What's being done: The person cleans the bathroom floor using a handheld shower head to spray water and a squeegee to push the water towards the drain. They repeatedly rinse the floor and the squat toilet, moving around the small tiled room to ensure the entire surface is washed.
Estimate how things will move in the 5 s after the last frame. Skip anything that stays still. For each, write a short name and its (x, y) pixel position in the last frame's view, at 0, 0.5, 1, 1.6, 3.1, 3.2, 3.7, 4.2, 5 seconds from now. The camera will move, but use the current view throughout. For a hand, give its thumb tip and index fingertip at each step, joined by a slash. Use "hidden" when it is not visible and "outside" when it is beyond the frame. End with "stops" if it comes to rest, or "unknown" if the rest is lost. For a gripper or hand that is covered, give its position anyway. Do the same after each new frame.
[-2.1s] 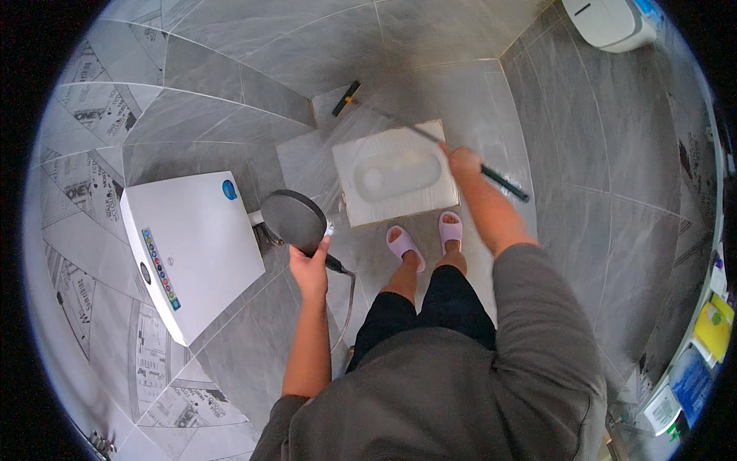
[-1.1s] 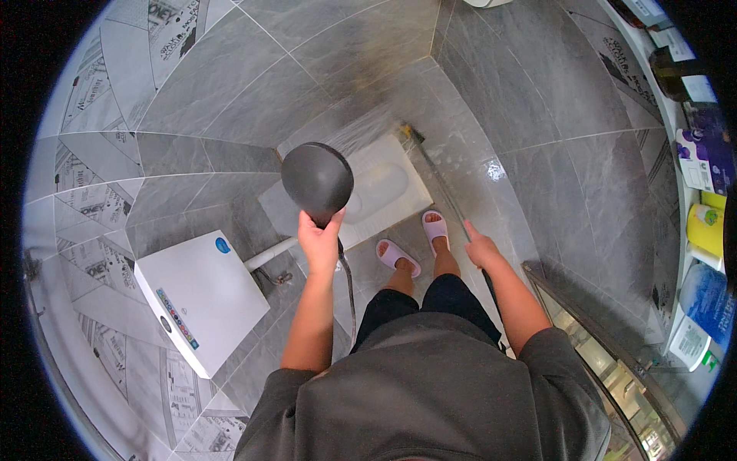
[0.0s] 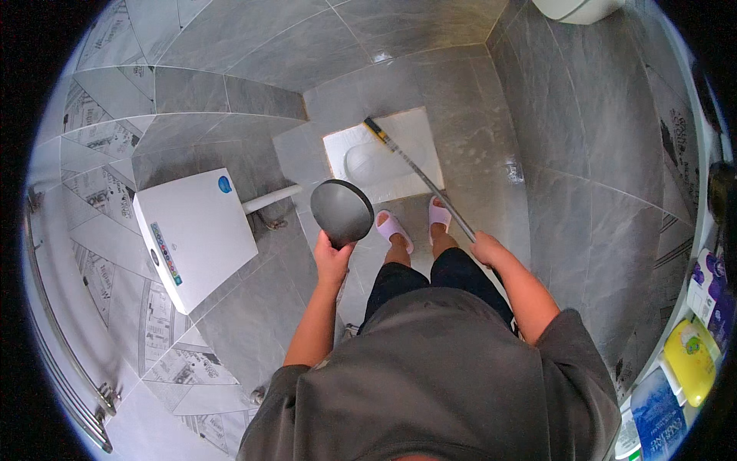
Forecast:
round dark gray shower head: (342, 212) (299, 230) (311, 235) (394, 217) (371, 274) (369, 275) (366, 279) (389, 284) (380, 288)
long-handled green and yellow squeegee: (427, 181) (501, 137) (396, 180) (531, 181) (486, 325) (488, 327) (497, 319) (511, 314) (487, 310)
left hand: (353, 238)/(339, 225) (327, 244)/(315, 242) (338, 252)/(323, 245) (399, 253)/(391, 234) (375, 304)/(369, 289) (375, 305)/(369, 288) (368, 309)/(363, 290) (382, 312)/(379, 295) (372, 311)/(370, 296)
right hand: (476, 244)/(481, 241) (512, 194)/(514, 189) (449, 223)/(453, 218) (540, 229)/(543, 236) (472, 357)/(470, 364) (473, 358)/(469, 367) (485, 349)/(476, 361) (493, 345)/(488, 348) (468, 341)/(465, 345)

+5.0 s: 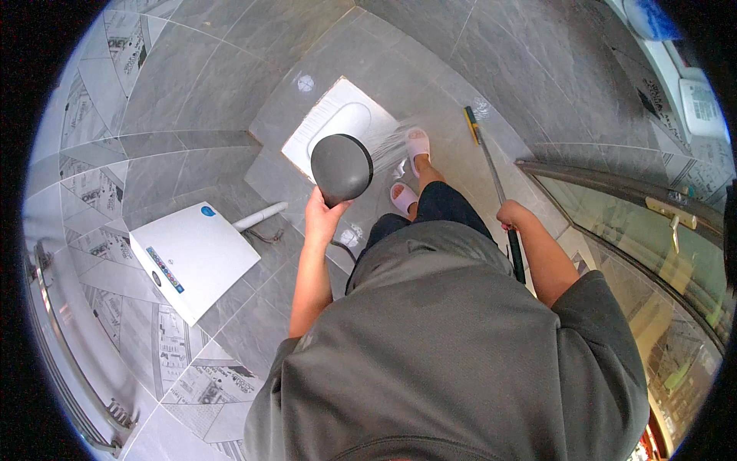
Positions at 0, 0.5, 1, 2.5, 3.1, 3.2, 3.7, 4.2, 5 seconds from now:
round dark gray shower head: (342, 168) (323, 170) (298, 199) (281, 158) (275, 201) (274, 189) (269, 204) (288, 219) (330, 289)
long-handled green and yellow squeegee: (494, 173) (427, 154) (483, 125) (380, 97) (360, 41) (356, 53) (355, 65) (341, 80) (378, 93)
left hand: (350, 199)/(338, 184) (334, 204)/(321, 191) (317, 221)/(302, 214) (300, 171)/(286, 173) (296, 190)/(285, 197) (296, 188)/(286, 197) (294, 198)/(284, 206) (311, 213)/(302, 222) (350, 276)/(351, 286)
right hand: (502, 218)/(501, 224) (464, 207)/(468, 207) (501, 170)/(506, 175) (447, 101)/(450, 99) (415, 45)/(417, 44) (411, 60)/(413, 59) (420, 60)/(421, 57) (394, 71)/(394, 68) (439, 81)/(439, 77)

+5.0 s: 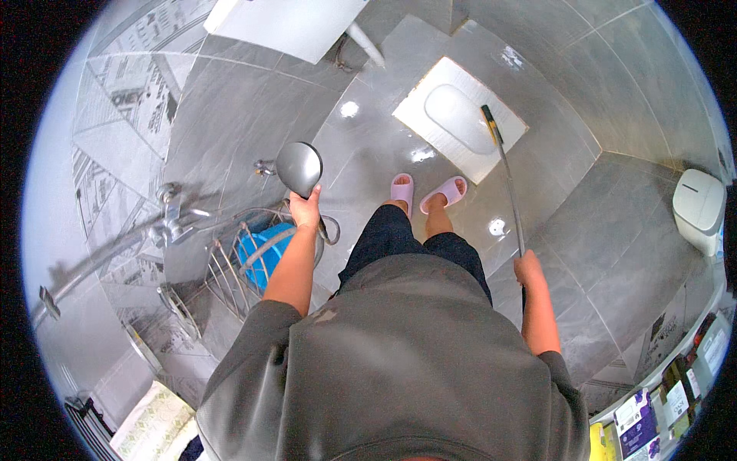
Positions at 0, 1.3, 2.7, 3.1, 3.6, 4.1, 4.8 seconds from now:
round dark gray shower head: (299, 167) (330, 225) (320, 217) (327, 225) (348, 221) (370, 240) (371, 243)
long-handled green and yellow squeegee: (512, 196) (459, 308) (452, 310) (456, 307) (455, 305) (453, 309) (450, 321)
left hand: (319, 188)/(308, 189) (329, 248)/(322, 239) (331, 239)/(320, 231) (336, 250)/(330, 239) (342, 245)/(336, 230) (351, 254)/(349, 239) (350, 253)/(355, 238)
right hand: (520, 260)/(524, 259) (443, 352)/(445, 359) (437, 352)/(437, 360) (443, 346)/(443, 352) (439, 345)/(441, 349) (437, 345)/(439, 348) (433, 357)/(428, 362)

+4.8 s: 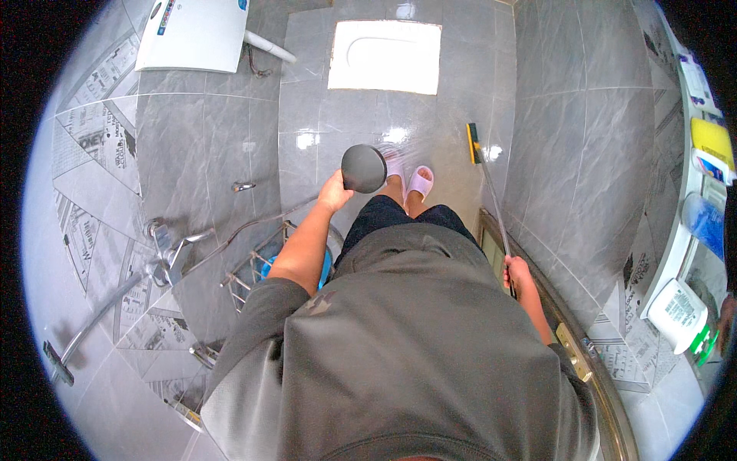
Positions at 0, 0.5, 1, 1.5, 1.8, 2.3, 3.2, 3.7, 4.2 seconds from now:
round dark gray shower head: (364, 168) (366, 158) (332, 142) (323, 144) (324, 134) (363, 121) (336, 107) (295, 110) (267, 100)
long-handled green and yellow squeegee: (496, 205) (508, 217) (493, 183) (401, 104) (492, 133) (496, 120) (515, 65) (424, 43) (467, 12)
left hand: (351, 191)/(347, 174) (348, 175)/(348, 158) (324, 165)/(318, 152) (318, 168)/(311, 154) (321, 159)/(312, 146) (358, 145)/(347, 132) (350, 123)/(333, 121) (319, 116)/(307, 123) (289, 102)/(277, 108)
right hand: (506, 254)/(505, 264) (508, 261)/(508, 269) (509, 237)/(516, 246) (427, 150)/(437, 161) (509, 184)/(518, 196) (514, 164)/(522, 179) (528, 111)/(530, 112) (471, 78)/(480, 81) (488, 45)/(491, 45)

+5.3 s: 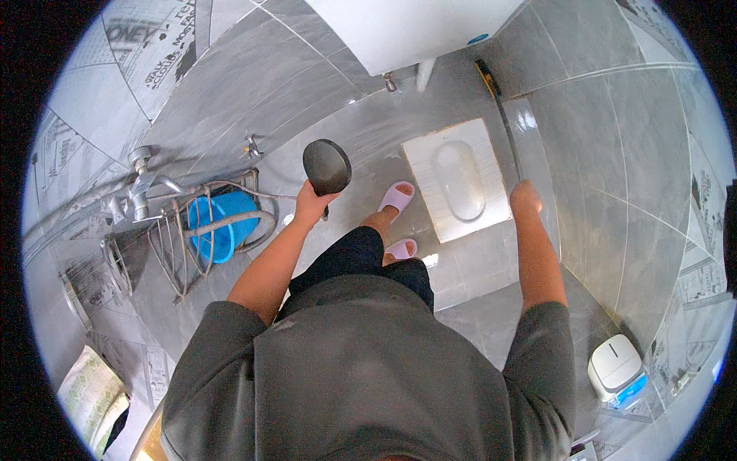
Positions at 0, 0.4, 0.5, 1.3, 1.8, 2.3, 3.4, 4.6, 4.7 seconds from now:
round dark gray shower head: (327, 166) (335, 153) (346, 148) (382, 141) (371, 150) (326, 170) (256, 232) (276, 190) (278, 191)
long-handled green and yellow squeegee: (509, 136) (493, 164) (494, 184) (535, 161) (504, 211) (491, 250) (451, 317) (384, 334) (383, 333)
left hand: (337, 192)/(325, 180) (346, 180)/(332, 169) (354, 175)/(339, 163) (384, 175)/(375, 153) (370, 185)/(360, 165) (333, 203)/(315, 193) (281, 241)/(277, 240) (280, 218)/(273, 213) (280, 220)/(273, 214)
right hand: (519, 189)/(523, 192) (517, 229)/(522, 225) (512, 248)/(517, 245) (526, 203)/(529, 204) (504, 269)/(509, 266) (482, 302)/(492, 303) (435, 356)/(440, 361) (359, 354)/(359, 359) (358, 353)/(359, 358)

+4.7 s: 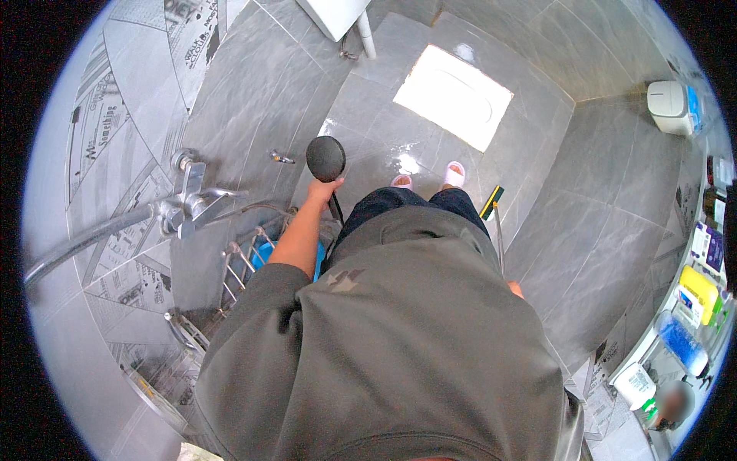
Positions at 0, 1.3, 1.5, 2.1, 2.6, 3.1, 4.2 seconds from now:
round dark gray shower head: (326, 159) (408, 129) (436, 117) (424, 82) (401, 89) (377, 114) (363, 116)
long-handled green and yellow squeegee: (501, 243) (500, 236) (501, 235) (495, 233) (501, 234) (499, 236) (491, 222)
left hand: (343, 181)/(334, 186) (395, 153)/(392, 139) (424, 141)/(420, 126) (436, 109)/(425, 98) (411, 115)/(399, 104) (383, 142)/(367, 134) (374, 139)/(362, 134)
right hand: (495, 280)/(499, 287) (488, 272)/(490, 285) (490, 273)/(492, 284) (477, 273)/(477, 280) (486, 270)/(486, 277) (485, 269)/(486, 281) (484, 267)/(488, 272)

